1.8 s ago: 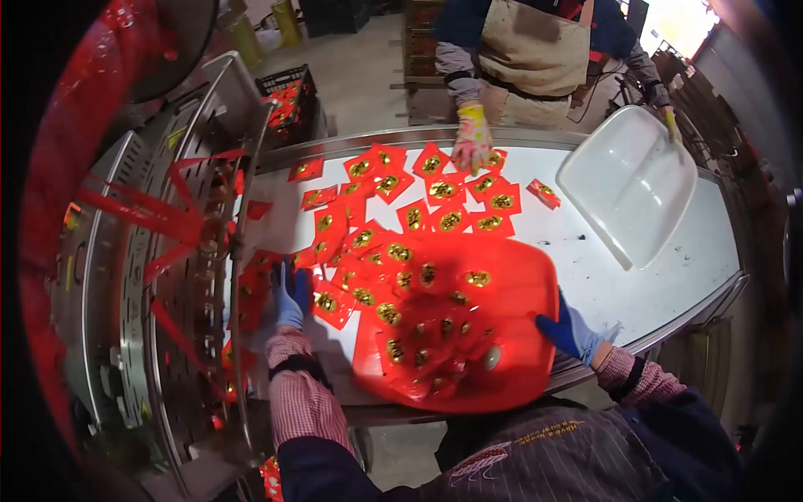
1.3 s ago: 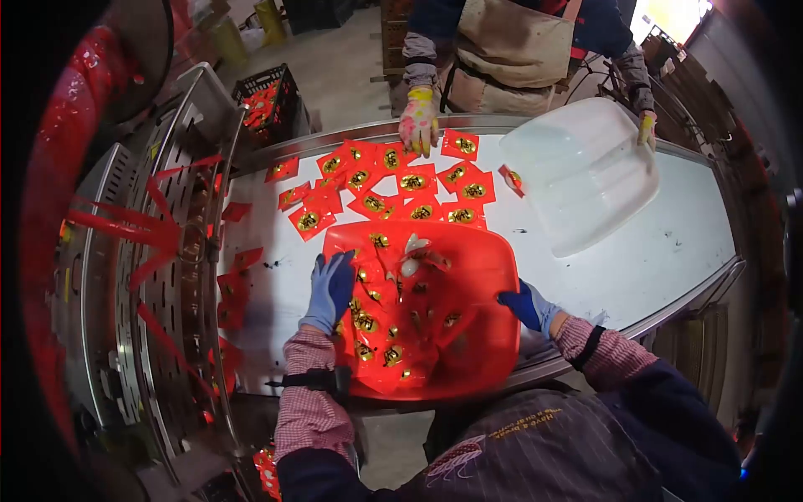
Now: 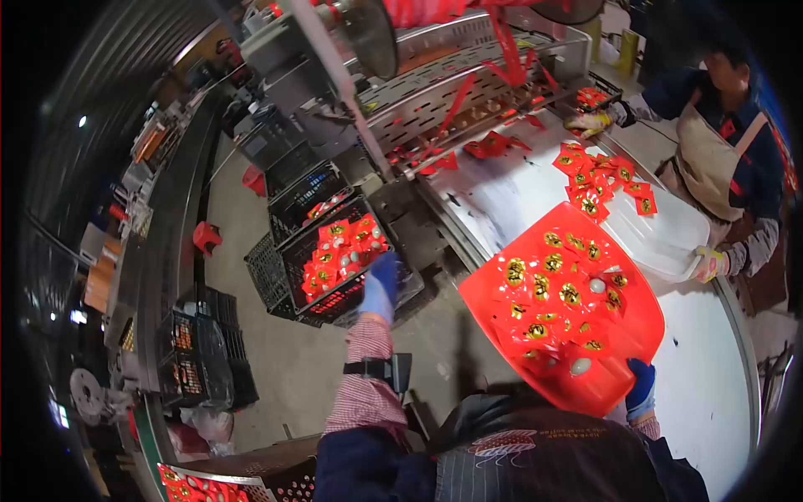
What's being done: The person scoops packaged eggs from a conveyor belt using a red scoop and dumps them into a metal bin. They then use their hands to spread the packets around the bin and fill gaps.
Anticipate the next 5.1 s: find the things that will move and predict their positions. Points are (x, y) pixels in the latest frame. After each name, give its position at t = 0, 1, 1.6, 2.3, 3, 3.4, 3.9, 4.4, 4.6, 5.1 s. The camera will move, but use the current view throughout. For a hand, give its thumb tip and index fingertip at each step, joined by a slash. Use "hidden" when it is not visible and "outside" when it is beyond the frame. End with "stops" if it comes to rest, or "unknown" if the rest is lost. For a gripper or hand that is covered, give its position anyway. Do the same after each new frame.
red plastic scoop: (565, 307) outside outside (221, 403) (274, 403) (291, 392) (304, 378) (322, 381) (347, 369) (360, 379)
bunch of red egg packets: (558, 301) outside outside outside outside hidden hidden hidden hidden hidden

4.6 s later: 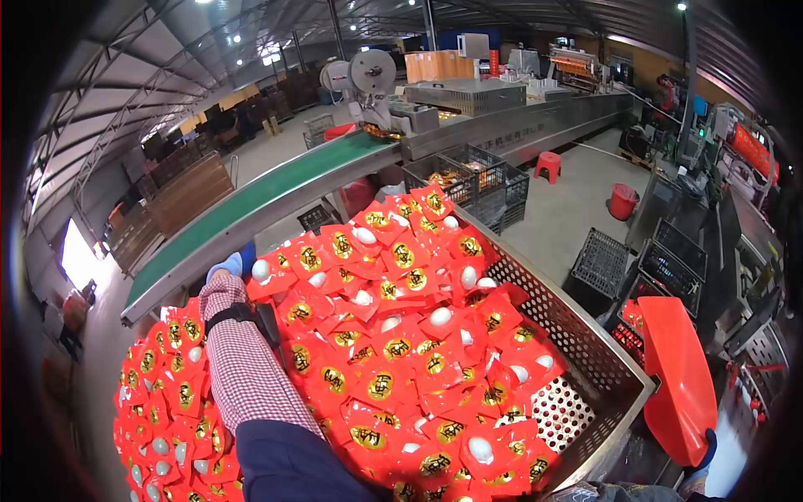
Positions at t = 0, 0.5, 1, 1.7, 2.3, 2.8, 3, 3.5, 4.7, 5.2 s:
red plastic scoop: (679, 379) (682, 390) (670, 377) (660, 360) (660, 354) (658, 356) (654, 353) stops
left hand: (251, 240)/(241, 259) (249, 242)/(241, 260) (270, 281)/(270, 264) (467, 376)/(458, 356) (392, 269)/(382, 232) (406, 325)/(383, 311) (381, 386)/(368, 374) (363, 293)/(361, 267) (339, 240)/(307, 224) (382, 301)/(363, 300)
right hand: (709, 431)/(701, 417) (708, 445)/(698, 432) (696, 433)/(688, 423) (694, 406)/(685, 400) (697, 395)/(686, 388) (696, 398)/(685, 391) (691, 393)/(679, 387) (690, 389)/(677, 383) (694, 393)/(682, 385) (692, 396)/(681, 387)

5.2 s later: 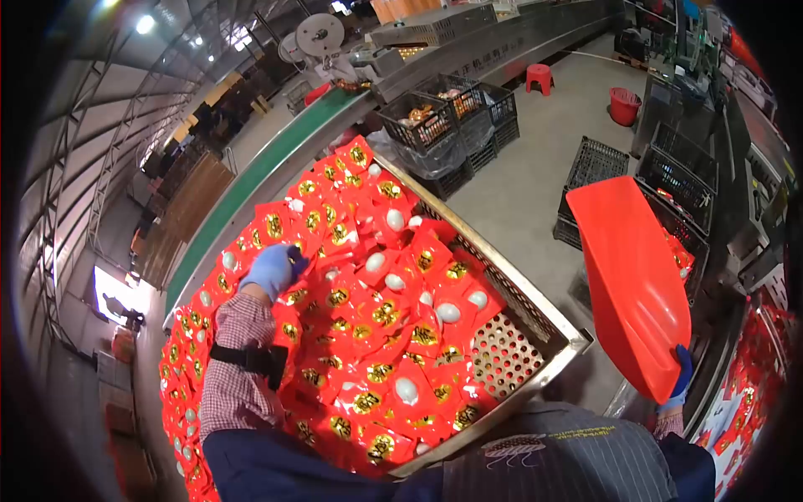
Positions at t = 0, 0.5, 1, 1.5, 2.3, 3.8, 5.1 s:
red plastic scoop: (631, 286) (624, 284) (634, 291) (621, 284) (640, 284) (631, 285) (667, 468)
left hand: (304, 262)/(294, 264) (268, 230)/(271, 209) (286, 227)/(279, 214) (382, 290)/(385, 274) (285, 199)/(284, 213) (296, 192)/(282, 186) (678, 348)/(692, 330)
right hand: (681, 347)/(669, 333) (684, 341)/(670, 329) (682, 353)/(668, 340) (677, 343)/(662, 329) (684, 348)/(671, 334) (681, 349)/(669, 335) outside

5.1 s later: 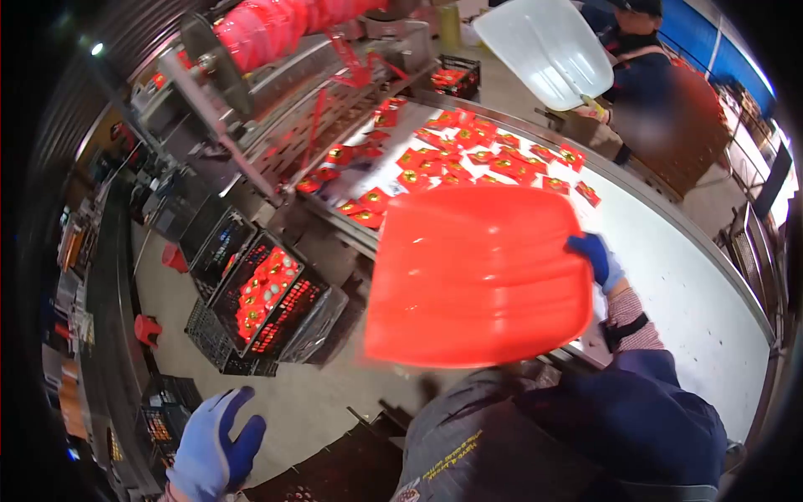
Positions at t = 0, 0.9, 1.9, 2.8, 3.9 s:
red plastic scoop: (479, 276) (514, 231) (475, 217) (460, 217) (307, 336)
bunch of red egg packets: (401, 195) (446, 211) (448, 191) (432, 170) (270, 367)
left hand: (259, 427)/(246, 397) (408, 197)/(397, 186) (442, 228)/(435, 208) (430, 160)/(434, 147) outside
right hand: (570, 244)/(566, 248) (569, 234)/(570, 231) (536, 218)/(538, 218) (514, 229)/(514, 230) (405, 80)/(361, 82)

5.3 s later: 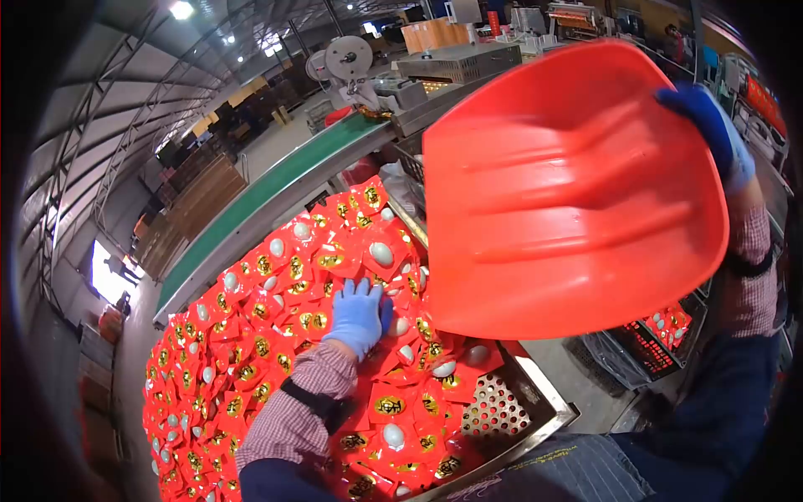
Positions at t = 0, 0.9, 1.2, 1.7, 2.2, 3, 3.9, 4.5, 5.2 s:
red plastic scoop: (575, 195) (585, 301) (578, 300) (569, 307) (568, 302) (579, 309) (580, 312) (602, 326) (639, 495)
left hand: (389, 307)/(377, 285) (352, 291)/(355, 272) (431, 274)/(415, 248) (441, 271)/(418, 244) (343, 344)/(331, 323) (422, 282)/(414, 265) (442, 331)/(442, 298) (435, 321)/(401, 273) (512, 418)/(536, 378)
right hand: (678, 128)/(668, 98) (674, 321)/(659, 313) (665, 317)/(651, 310) (654, 319)/(637, 313) (649, 319)/(631, 314) (654, 332)/(639, 327) (659, 335)/(644, 329) (672, 370)/(660, 361) outside

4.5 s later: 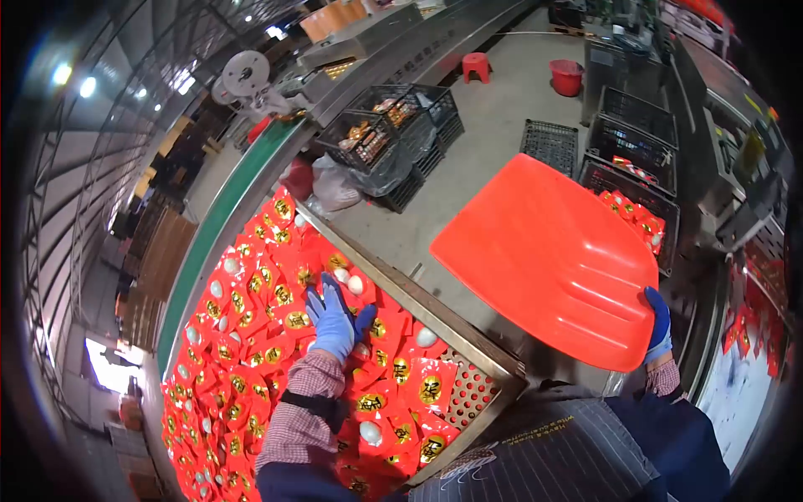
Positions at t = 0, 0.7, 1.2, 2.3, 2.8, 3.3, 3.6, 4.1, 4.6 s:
red plastic scoop: (555, 264) (646, 440) outside (730, 383) (727, 382) (719, 390) (720, 386) (724, 383) (734, 373)
bunch of red egg packets: hidden (717, 364) (717, 364) (717, 323) (729, 338) (714, 358) (719, 364) (704, 368) (721, 361)
left hand: (373, 310)/(324, 275) (411, 421)/(423, 376) outside/(659, 496) (732, 281)/(738, 262) (727, 343)/(737, 326) (729, 313)/(732, 296) (734, 353)/(744, 342) (743, 345)/(747, 345) (750, 311)/(751, 306)
right hand: (651, 292)/(634, 284) (668, 490)/(671, 474) unknown

